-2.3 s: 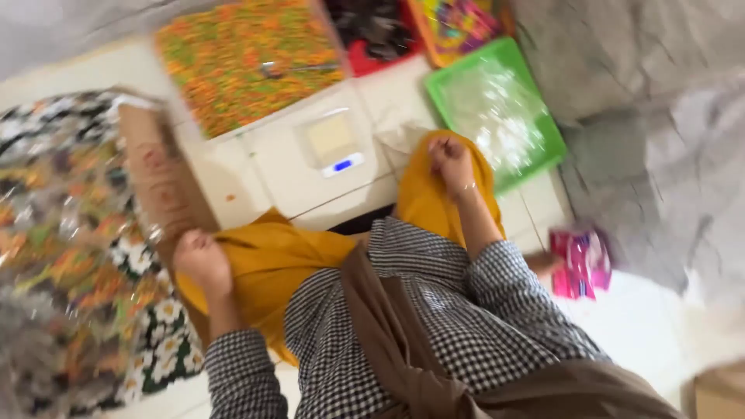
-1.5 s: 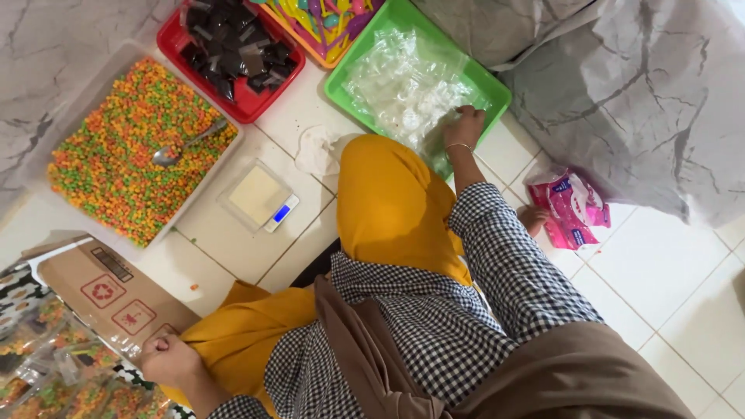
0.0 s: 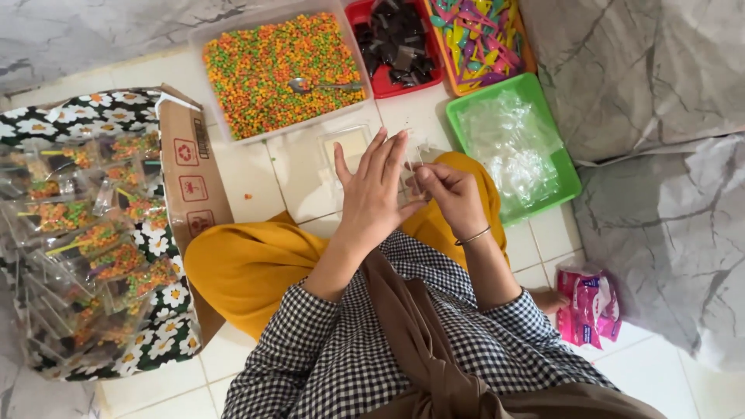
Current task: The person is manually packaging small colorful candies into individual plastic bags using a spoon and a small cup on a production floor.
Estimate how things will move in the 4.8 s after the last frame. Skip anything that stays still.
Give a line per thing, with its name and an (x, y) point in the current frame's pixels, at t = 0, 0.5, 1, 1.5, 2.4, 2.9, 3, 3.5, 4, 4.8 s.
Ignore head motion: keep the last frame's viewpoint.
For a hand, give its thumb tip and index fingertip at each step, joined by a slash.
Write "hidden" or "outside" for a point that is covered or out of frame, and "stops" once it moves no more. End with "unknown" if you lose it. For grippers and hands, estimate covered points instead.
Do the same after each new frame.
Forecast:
clear plastic zip bag: (412, 175) (410, 179) (402, 171) (419, 162) (436, 113) (445, 100) (445, 99) (436, 84) (349, 104) (215, 107)
small purple plastic spoon: hidden hidden hidden hidden (487, 77) (480, 83) (479, 85) (499, 39) (345, 100) (204, 116)
left hand: (424, 202)/(404, 134) (423, 200)/(419, 146) (377, 192)/(372, 133) (415, 205)/(406, 125) (454, 136)/(440, 79) (458, 119)/(452, 60) (458, 119)/(451, 59) (451, 109)/(434, 48) (372, 119)/(337, 69) (247, 109)/(193, 87)
right hand: (417, 171)/(409, 172) (410, 181)/(410, 184) (423, 177)/(422, 165) (428, 167)/(430, 159) (464, 98)/(464, 91) (455, 97)/(450, 97) (454, 98)/(450, 98) (517, 49)/(516, 30) (372, 77)/(360, 78) (362, 88)/(360, 80)

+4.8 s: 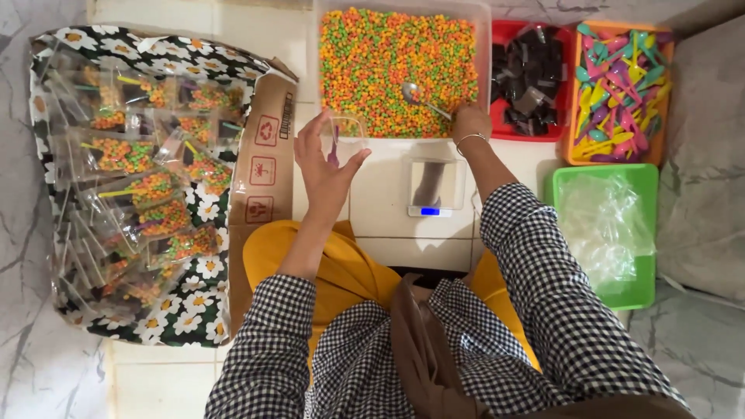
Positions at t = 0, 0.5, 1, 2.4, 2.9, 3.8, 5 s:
clear plastic zip bag: (343, 140) (346, 124) (364, 104) (361, 95) (392, 83) (374, 85) (370, 80)
metal spoon: (428, 104) (408, 102) (425, 101) (409, 111) (431, 70) (419, 124) (395, 129)
left hand: (374, 150)/(330, 113) (374, 136)/(334, 99) (377, 127)/(354, 77) (382, 112)/(345, 67) (410, 100)/(374, 54) (396, 104)/(361, 61) (387, 92)/(362, 59)
right hand: (461, 121)/(461, 112) (433, 115)/(424, 111) (454, 114)/(447, 107) (440, 124)/(430, 116) (479, 97)/(467, 84) (446, 133)/(435, 128) (414, 139)/(403, 127)

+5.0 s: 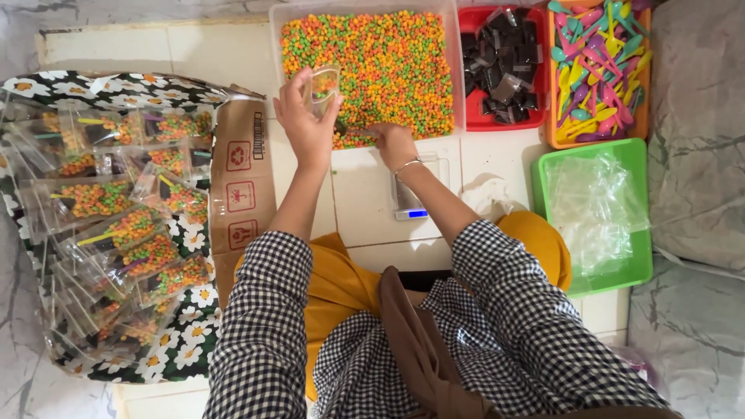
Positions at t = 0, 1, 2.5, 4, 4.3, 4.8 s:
clear plastic zip bag: (322, 91) (347, 90) (347, 85) (370, 104) (371, 120) (398, 180)
small purple plastic spoon: hidden hidden hidden (367, 106) (369, 124) (394, 180)
metal spoon: (363, 133) (382, 74) (379, 66) (391, 131) stops
left hand: (342, 100)/(309, 71) (371, 102)/(326, 64) (372, 97)/(326, 64) (366, 87)/(342, 94) (364, 107)/(342, 113) (377, 172)/(369, 169)
right hand: (383, 141)/(369, 130) (433, 100)/(420, 84) (431, 101)/(418, 80) (376, 145)/(380, 132) (369, 172)/(378, 148) (436, 165)/(424, 170)

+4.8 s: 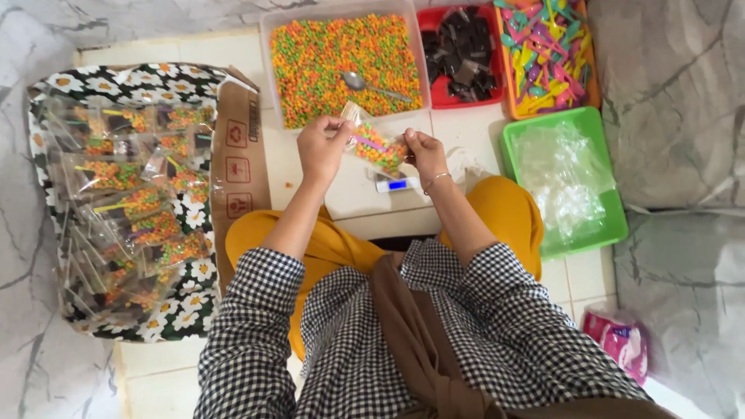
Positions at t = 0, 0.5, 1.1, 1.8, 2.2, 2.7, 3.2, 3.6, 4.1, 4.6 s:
clear plastic zip bag: (374, 142) (370, 160) (362, 164) (362, 164) (362, 164) (362, 164) (362, 164) (361, 166) (376, 160) (392, 154)
small purple plastic spoon: (371, 143) (370, 160) (364, 163) (364, 163) (364, 163) (364, 163) (364, 163) (362, 166) hidden hidden
left hand: (352, 128)/(345, 127) (347, 159)/(344, 157) (337, 176)/(319, 168) (317, 186)/(310, 181) (330, 190)/(326, 182) (332, 192)/(330, 181) (334, 178)/(328, 172) (350, 180)/(336, 177) (373, 152)/(373, 154) (397, 163)/(390, 123)
right hand: (409, 130)/(400, 138) (451, 171)/(446, 168) (464, 176)/(458, 170) (463, 174)/(457, 167) (463, 177)/(458, 168) (462, 176)/(457, 167) (463, 177)/(458, 168) (463, 178)/(457, 169) (424, 174)/(421, 160) (407, 160)/(406, 158)

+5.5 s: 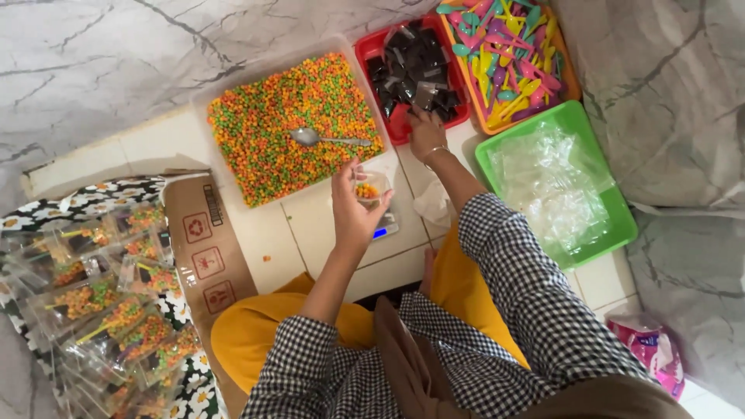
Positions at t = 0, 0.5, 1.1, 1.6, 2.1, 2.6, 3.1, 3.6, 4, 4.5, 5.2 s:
clear plastic zip bag: (370, 189) (368, 188) (393, 194) (388, 216) (381, 251) (383, 301) (369, 301) (373, 275) (386, 253) (377, 256) (375, 260)
small dark brown sachet: hidden (413, 96) (412, 128) (401, 161) (413, 207) (413, 264) (410, 268) (414, 246) (414, 236) (378, 259) (380, 264)
crumpled white tissue: (433, 204) (433, 204) (433, 204) (430, 194) (438, 179) (434, 252) (446, 220) (426, 214) (408, 208) stops
left hand: (396, 195)/(358, 159) (391, 192)/(356, 155) (401, 176)/(397, 144) (401, 196)/(395, 170) (411, 247)/(407, 217) (428, 304)/(417, 270) (410, 306)/(403, 267) (409, 293)/(400, 243) (415, 267)/(377, 227) (404, 260)/(371, 229) (398, 261)/(363, 228)
right hand: (409, 136)/(407, 116) (412, 115)/(402, 97) (457, 142)/(430, 131) (427, 210)/(427, 195) (459, 168)/(447, 158) (430, 255)/(444, 252) (449, 235)/(463, 229) (412, 235)/(410, 225) (429, 229)/(436, 215) (387, 259)/(393, 259) (383, 274)/(385, 270)

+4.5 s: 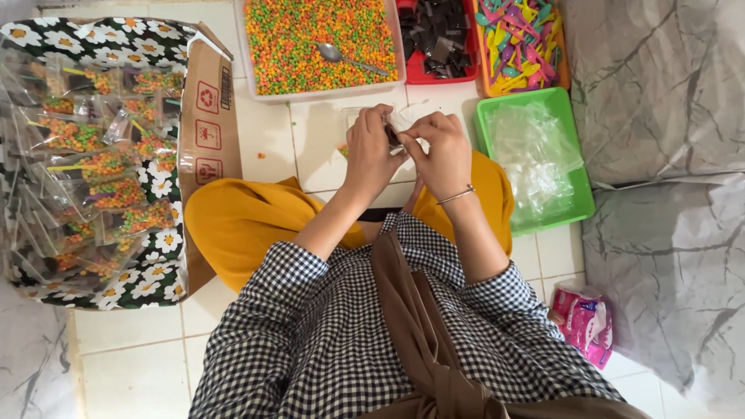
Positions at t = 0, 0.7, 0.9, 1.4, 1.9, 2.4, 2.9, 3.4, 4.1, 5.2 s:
clear plastic zip bag: (389, 137) (385, 142) (392, 150) (394, 157) (398, 173) (390, 175) (386, 168) (358, 161) (109, 162) (109, 184)
small purple plastic spoon: hidden hidden hidden hidden (398, 164) (393, 168) (387, 164) (360, 157) (109, 164) hidden
small dark brown sachet: (392, 135) (388, 148) (391, 150) (396, 146) (402, 155) (397, 161) (392, 160) (361, 152) hidden hidden
left hand: (406, 159)/(390, 110) (401, 159)/(384, 106) (414, 169)/(403, 128) (396, 153)/(386, 153) (395, 144)/(387, 134) (393, 147)/(388, 144) (389, 150)/(385, 148) (357, 148)/(354, 145) (89, 172)/(87, 167) (84, 200)/(83, 197)
right hand: (400, 137)/(405, 138) (391, 153)/(393, 152) (402, 147)/(401, 144) (402, 151)/(406, 146) (405, 140)/(411, 136) (405, 152)/(408, 139) (400, 153)/(400, 143) (373, 147)/(373, 138) (363, 227)/(367, 229) (362, 227)/(377, 238)

